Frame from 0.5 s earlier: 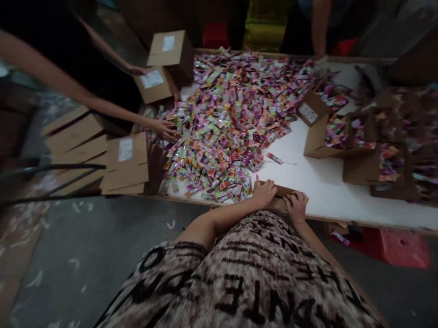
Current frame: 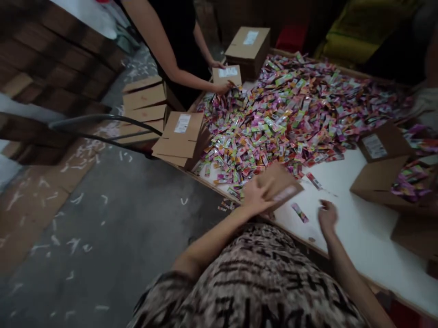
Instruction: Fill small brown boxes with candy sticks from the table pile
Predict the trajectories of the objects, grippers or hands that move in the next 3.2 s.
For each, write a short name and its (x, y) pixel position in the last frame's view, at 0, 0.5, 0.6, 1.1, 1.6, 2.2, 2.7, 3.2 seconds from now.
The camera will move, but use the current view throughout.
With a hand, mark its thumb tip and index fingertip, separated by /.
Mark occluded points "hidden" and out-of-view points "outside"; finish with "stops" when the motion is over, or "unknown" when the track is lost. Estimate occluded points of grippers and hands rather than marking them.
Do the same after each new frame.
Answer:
small brown cardboard box with white label: (277, 187) (191, 223) (198, 210) (214, 188) (222, 188) (223, 184) (215, 192) (216, 190)
left hand: (276, 202)/(272, 180) (183, 225)/(182, 226) (190, 214)/(188, 213) (207, 190)/(204, 189) (220, 192)/(216, 192) (217, 188)/(214, 187) (207, 199)/(205, 197) (211, 195)/(208, 192)
right hand: (317, 204)/(316, 199) (235, 151)/(229, 147) (259, 132)/(256, 128) (280, 163)/(280, 156) unknown

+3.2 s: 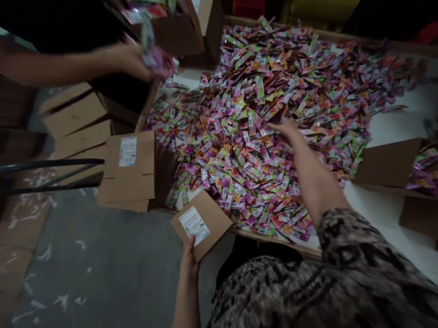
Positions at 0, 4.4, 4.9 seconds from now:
small brown cardboard box with white label: (201, 224) (169, 164) (169, 164)
left hand: (196, 235)/(191, 228) (279, 207)/(282, 197) unknown
right hand: (266, 129)/(279, 121) (301, 208)/(296, 195) (298, 209)/(289, 194)

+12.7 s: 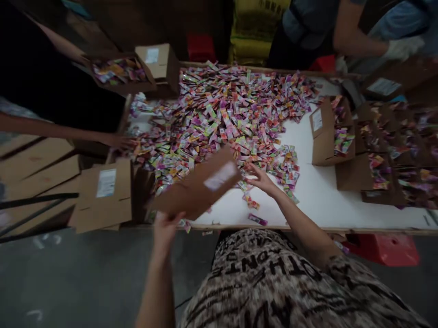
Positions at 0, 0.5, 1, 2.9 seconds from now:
small brown cardboard box with white label: (198, 187) (271, 194) (281, 209) (288, 214)
left hand: (197, 210)/(189, 211) (253, 188)/(244, 179) (273, 209)/(264, 198) (284, 203)/(282, 198)
right hand: (245, 179)/(245, 165) (312, 194)/(296, 193) (294, 210)/(293, 194) (302, 215)/(294, 213)

